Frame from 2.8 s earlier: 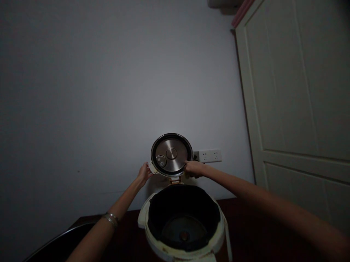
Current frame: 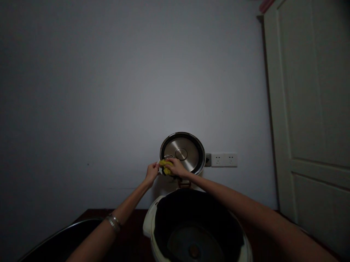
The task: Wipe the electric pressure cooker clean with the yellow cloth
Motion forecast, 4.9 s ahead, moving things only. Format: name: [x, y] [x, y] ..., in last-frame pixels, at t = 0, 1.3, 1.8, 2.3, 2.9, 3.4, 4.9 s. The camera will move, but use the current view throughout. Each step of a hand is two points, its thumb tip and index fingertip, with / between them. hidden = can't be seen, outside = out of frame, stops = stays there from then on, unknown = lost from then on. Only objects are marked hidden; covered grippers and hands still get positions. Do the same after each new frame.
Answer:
yellow cloth: [166, 167] [189, 179] [238, 185] outside stops
hinged pressure cooker lid: [182, 154] [182, 156] [182, 155] [182, 155] [182, 155] [182, 155] [193, 166]
left hand: [162, 163]/[163, 164] [162, 163]/[163, 166] [160, 162]/[163, 164] [161, 159]/[161, 163] [162, 158]/[170, 170] [163, 159]/[169, 168] [159, 178]/[165, 178]
right hand: [166, 166]/[164, 163] [192, 179]/[190, 181] [232, 179]/[230, 178] [237, 206]/[243, 211] [202, 137]/[202, 155] [200, 136]/[201, 156] unknown

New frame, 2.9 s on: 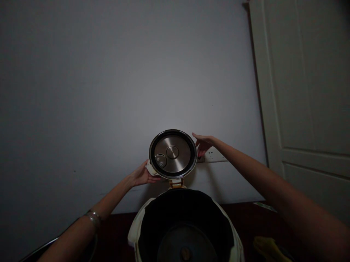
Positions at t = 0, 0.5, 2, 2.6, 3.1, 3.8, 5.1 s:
hinged pressure cooker lid: [173, 154] [173, 153] [182, 164] [186, 195] [188, 215] [187, 218] [188, 221]
left hand: [151, 158]/[160, 170] [153, 159]/[159, 168] [147, 180]/[155, 179] [145, 199]/[156, 184] [143, 206]/[156, 187] [143, 206]/[155, 187] [142, 211]/[156, 188]

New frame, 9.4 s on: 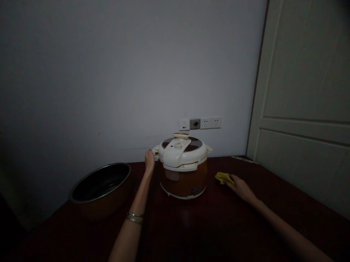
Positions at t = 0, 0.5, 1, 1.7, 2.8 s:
yellow cloth: [224, 178] [208, 161] [210, 162] [212, 168] [195, 190]
right hand: [225, 180]/[227, 178] [207, 163]/[211, 157] [206, 167]/[211, 162] [211, 164]/[207, 159] [204, 194]/[195, 190]

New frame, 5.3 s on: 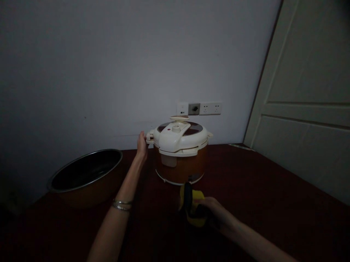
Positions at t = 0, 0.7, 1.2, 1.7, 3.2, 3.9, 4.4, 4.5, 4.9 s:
yellow cloth: [192, 204] [155, 211] [154, 171] [164, 184] [215, 200] [214, 142] [211, 137] [209, 136] [198, 134]
right hand: [194, 201]/[190, 204] [170, 206]/[168, 205] [202, 201]/[197, 202] [202, 203]/[197, 204] [213, 196]/[206, 177] [214, 147]/[218, 138] [211, 147]/[213, 131] [209, 141]/[212, 128] [197, 143]/[195, 130]

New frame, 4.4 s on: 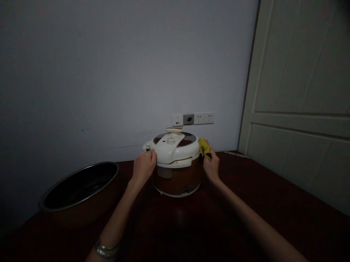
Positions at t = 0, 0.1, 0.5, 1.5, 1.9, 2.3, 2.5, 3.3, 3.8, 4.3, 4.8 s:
yellow cloth: [204, 148] [202, 147] [191, 146] [179, 159] [191, 162] [160, 149] [162, 140] [173, 169] [139, 143] [145, 149] [144, 149]
left hand: [153, 151]/[152, 160] [153, 152]/[152, 160] [153, 151]/[153, 161] [152, 152]/[154, 161] [161, 152]/[162, 150] [130, 145]/[132, 140] [131, 149]/[134, 146] [170, 161]/[169, 158] [140, 140]/[140, 139] [146, 153]/[146, 144] [143, 147]/[145, 146]
right hand: [205, 157]/[205, 141] [202, 152]/[204, 139] [190, 154]/[188, 142] [188, 170]/[173, 165] [195, 164]/[188, 158] [161, 159]/[155, 152] [152, 158]/[146, 153] [187, 157]/[181, 155] [213, 158]/[210, 156] [203, 170]/[199, 165] [204, 171]/[200, 166]

